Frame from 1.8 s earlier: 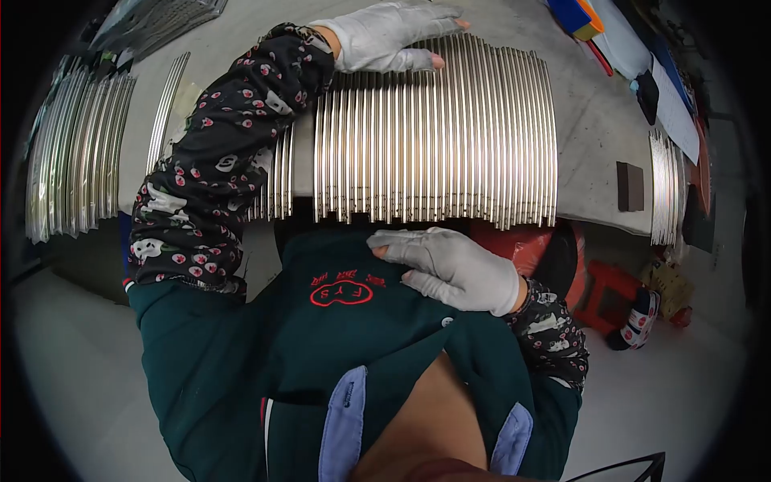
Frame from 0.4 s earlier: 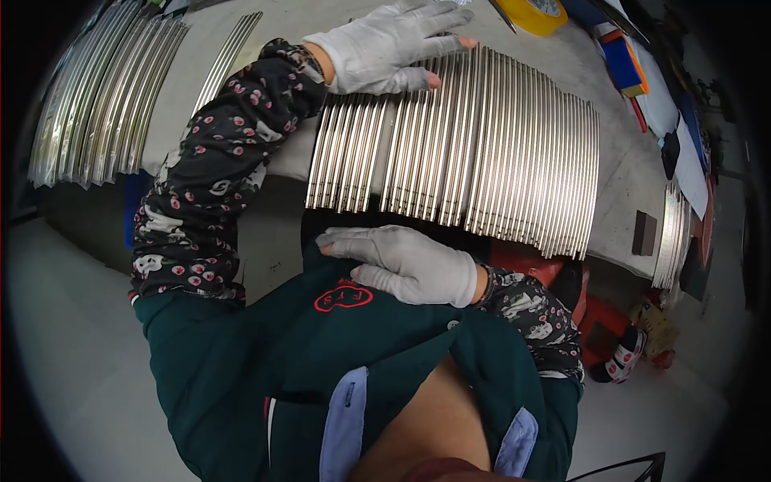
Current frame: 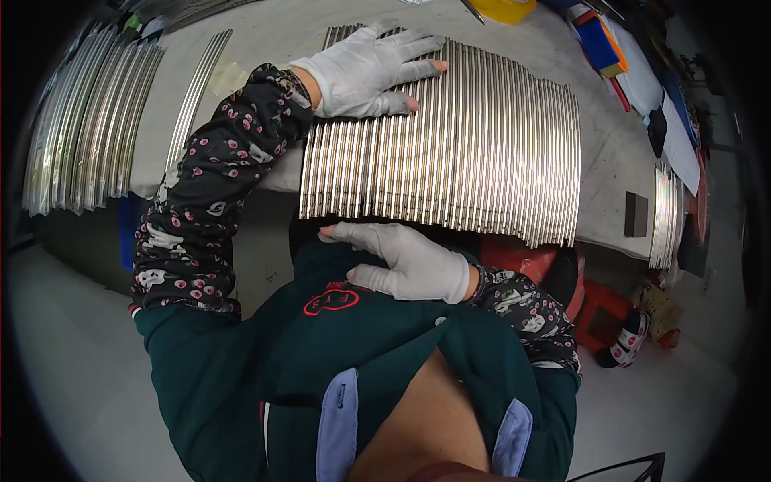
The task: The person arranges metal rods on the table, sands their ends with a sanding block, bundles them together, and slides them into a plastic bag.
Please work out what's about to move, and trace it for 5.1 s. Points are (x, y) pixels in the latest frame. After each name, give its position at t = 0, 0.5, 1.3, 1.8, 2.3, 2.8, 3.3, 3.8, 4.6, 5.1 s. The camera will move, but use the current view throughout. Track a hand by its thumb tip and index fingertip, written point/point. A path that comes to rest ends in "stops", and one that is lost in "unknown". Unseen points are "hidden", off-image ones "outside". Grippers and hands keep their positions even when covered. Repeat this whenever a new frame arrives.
large row of metal rods: (443, 139) (450, 139) (451, 140) (490, 129) (460, 142) (459, 141) (467, 146) stops
brown sanding block: (636, 214) (636, 214) (636, 214) (646, 207) (634, 207) (569, 196) (455, 214) (459, 205) (464, 238) (549, 239)
left hand: (418, 111)/(443, 61) (407, 111)/(436, 59) (424, 111)/(454, 66) (441, 101)/(475, 54) (432, 108)/(457, 67) (458, 109)/(462, 49) (460, 107)/(466, 49) (458, 106)/(462, 50) (462, 108)/(462, 49) (452, 104)/(457, 49)
right hand: (352, 276)/(329, 229) (373, 273)/(352, 233) (459, 301)/(419, 263) (637, 198)/(661, 196) (628, 208)/(646, 196) (556, 208)/(588, 171) (441, 243)/(456, 190) (429, 223)/(460, 175) (431, 261)/(462, 211) (517, 252)/(567, 215)

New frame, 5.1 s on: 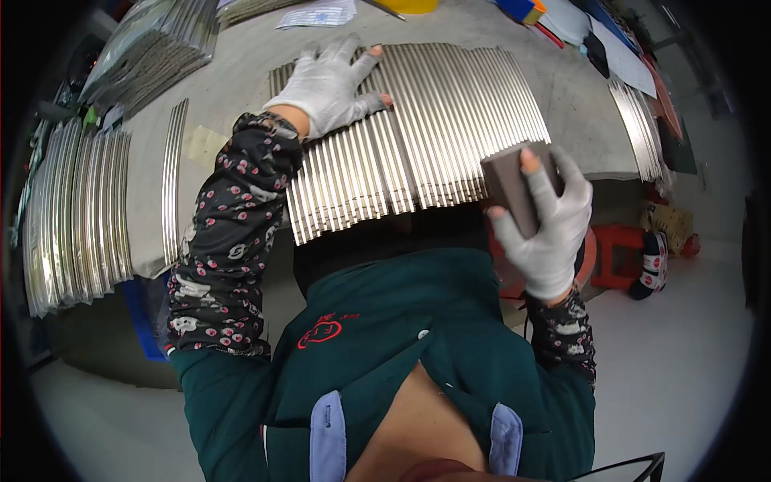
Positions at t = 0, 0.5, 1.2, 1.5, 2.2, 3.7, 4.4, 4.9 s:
large row of metal rods: (416, 130) (439, 139) (436, 120) (447, 115) (405, 120) (414, 110) (423, 118) (430, 116)
brown sanding block: (520, 184) (591, 126) (591, 133) stops
left hand: (387, 97)/(374, 47) (385, 95)/(381, 50) (381, 97)/(381, 51) (356, 96)/(355, 55) (249, 6)/outside (348, 220)/(323, 138) (356, 218)/(333, 141) (356, 218)/(329, 141)
right hand: (494, 208)/(523, 151) (579, 130)/(605, 123) (510, 209)/(513, 130) (464, 214)/(444, 126) (520, 144)/(529, 104) (503, 206)/(520, 128) (478, 216)/(502, 135) (509, 208)/(530, 137)

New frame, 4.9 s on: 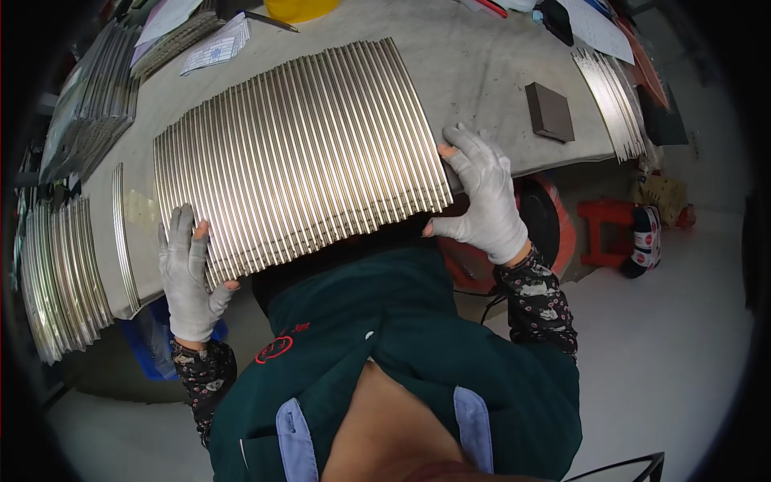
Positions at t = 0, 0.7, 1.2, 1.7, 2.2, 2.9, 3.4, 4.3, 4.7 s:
large row of metal rods: (295, 157) (300, 160) (303, 155) (310, 155) (313, 156) (307, 159) (300, 161) (291, 165) (280, 168)
left hand: (242, 283)/(203, 214) (254, 253)/(247, 152) (382, 168)/(400, 112) (393, 154)/(429, 108) (407, 157)/(439, 106) (407, 149)/(436, 94) (332, 160)/(354, 94) (358, 155)/(382, 89) (282, 148)/(299, 76)
right hand: (420, 238)/(443, 143) (451, 168)/(468, 126) (462, 113)/(467, 111) (462, 114)/(468, 114) (462, 114)/(468, 113) (463, 113)/(467, 113) (461, 112)/(466, 111) stops

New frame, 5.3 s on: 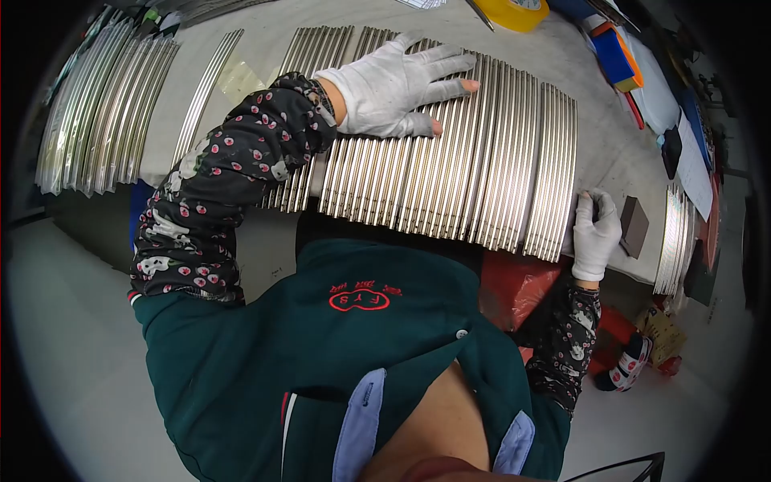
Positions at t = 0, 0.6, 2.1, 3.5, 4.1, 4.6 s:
large row of metal rods: (428, 145) (401, 138) (468, 142) (477, 152) (467, 147) (461, 147)
left hand: (440, 124)/(474, 80) (341, 107)/(379, 35) (315, 99)/(314, 45) (319, 94)/(313, 45) (317, 93)/(310, 43) (314, 89)/(311, 45)
right hand: (583, 194)/(587, 192) (584, 193)/(585, 191) (571, 225)/(582, 219) (541, 249)/(553, 231) (521, 262)/(530, 232) (504, 259)/(514, 230)

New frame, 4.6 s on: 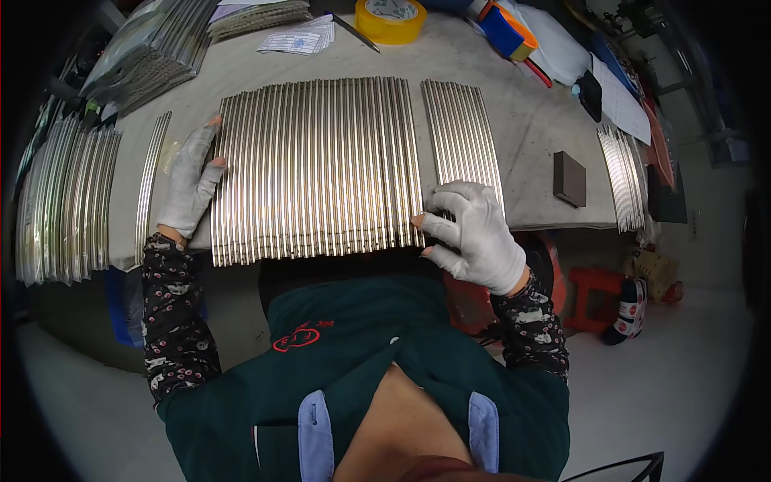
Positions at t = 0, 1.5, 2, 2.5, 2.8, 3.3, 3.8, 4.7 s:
large row of metal rods: (353, 169) (350, 162) (346, 162) (350, 162) (350, 161) (344, 160) (368, 152) (372, 156)
right hand: (429, 255)/(425, 224) (388, 264)/(365, 226) (373, 266)/(345, 225) (366, 265)/(339, 222) (359, 268)/(332, 223) (345, 274)/(317, 228) (339, 282)/(309, 235) (326, 308)/(292, 263)

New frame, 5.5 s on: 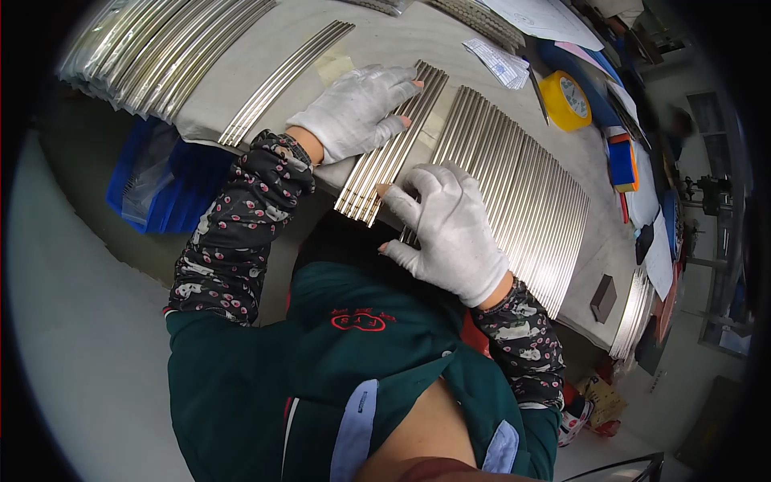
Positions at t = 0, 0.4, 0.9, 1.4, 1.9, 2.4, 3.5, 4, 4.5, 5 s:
large row of metal rods: (476, 178) (476, 177) (479, 179) (479, 178) (484, 194) (492, 208) stops
brown sanding block: (604, 299) (604, 299) (604, 299) (604, 299) (604, 299) (589, 275) (599, 225) stops
small bunch of metal rods: (282, 80) (282, 80) (282, 80) (276, 83) (288, 92) (293, 67) (280, 64) (299, 61) stops
pair of metal rods: hidden hidden hidden hidden hidden hidden (588, 301) (552, 281) (552, 265) (624, 290)
left hand: (405, 116)/(422, 81) (403, 112)/(418, 81) (403, 100)/(414, 69) (269, 105)/(261, 102) (260, 107)/(258, 93) (303, 104)/(297, 66) (292, 99)/(285, 65) (303, 102)/(300, 67) (305, 105)/(304, 69) (310, 105)/(307, 70)
right hand: (393, 253)/(390, 193) (376, 244)/(377, 190) (365, 234)/(377, 187) (446, 250)/(465, 204) (491, 258)/(519, 223) (565, 276)/(594, 269) (585, 311)/(587, 308) (551, 288)/(556, 284) (550, 269)/(554, 269) (611, 269)/(618, 270)

